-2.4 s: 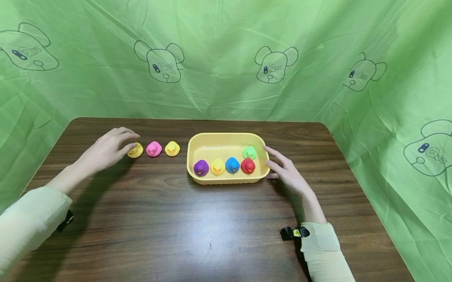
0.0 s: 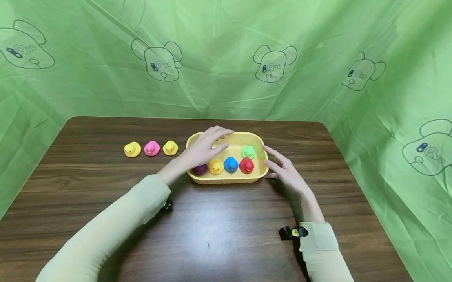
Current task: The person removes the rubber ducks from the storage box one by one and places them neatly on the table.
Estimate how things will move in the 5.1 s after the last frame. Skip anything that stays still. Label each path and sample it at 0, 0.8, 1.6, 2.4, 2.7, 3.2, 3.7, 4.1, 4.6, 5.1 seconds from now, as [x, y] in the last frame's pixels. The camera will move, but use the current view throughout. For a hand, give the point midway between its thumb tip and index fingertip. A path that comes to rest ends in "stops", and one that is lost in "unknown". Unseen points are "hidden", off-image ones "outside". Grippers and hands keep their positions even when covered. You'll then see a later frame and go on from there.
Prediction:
green rubber duck: [248, 152] [248, 152] [248, 152] [248, 153] [248, 153] [247, 153] [246, 151] [242, 148] [230, 147] [215, 146]
left hand: [230, 138] [249, 145] [252, 151] [251, 152] [250, 153] [250, 153] [249, 149] [246, 147] [233, 147] [216, 145]

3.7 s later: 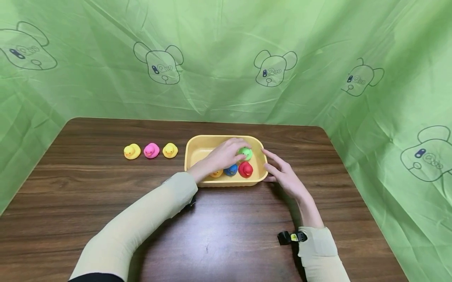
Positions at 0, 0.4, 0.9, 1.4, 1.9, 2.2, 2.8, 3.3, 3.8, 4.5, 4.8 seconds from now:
green rubber duck: [246, 154] [242, 151] [230, 150] [215, 148] [200, 146] [193, 145] [177, 144] [163, 144] [144, 141] [120, 140] [115, 142]
left hand: [249, 153] [245, 150] [233, 150] [216, 148] [201, 146] [193, 146] [175, 145] [160, 144] [139, 142] [114, 139] [109, 142]

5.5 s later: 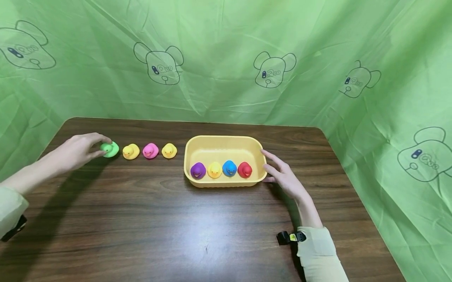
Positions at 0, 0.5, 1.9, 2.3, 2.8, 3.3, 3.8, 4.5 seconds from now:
left hand: [105, 149] [105, 151] [101, 142] [117, 137] [145, 143] [163, 146] [181, 151] [198, 164]

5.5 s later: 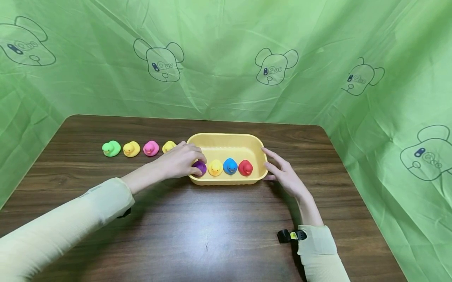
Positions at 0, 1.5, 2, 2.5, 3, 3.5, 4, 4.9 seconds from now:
purple rubber duck: [199, 168] [200, 165] [199, 159] [193, 155] [182, 151] [175, 155] [170, 160] [168, 163]
left hand: [202, 171] [202, 168] [201, 162] [195, 156] [184, 152] [174, 154] [170, 159] [167, 164]

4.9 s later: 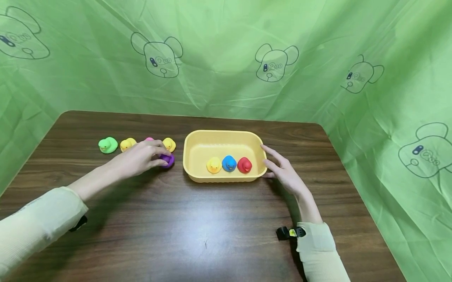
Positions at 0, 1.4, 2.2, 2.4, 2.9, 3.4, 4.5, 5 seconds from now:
left hand: [166, 162] [166, 164] [173, 143] [182, 143] [198, 144] [214, 151] [219, 159] [218, 163]

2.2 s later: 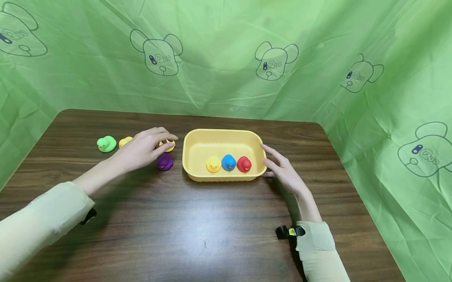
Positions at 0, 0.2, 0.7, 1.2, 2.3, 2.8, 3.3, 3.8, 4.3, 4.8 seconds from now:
left hand: [172, 142] [181, 141] [197, 143] [213, 150] [218, 158] [217, 162] [217, 164] [216, 166] [216, 164] [217, 160]

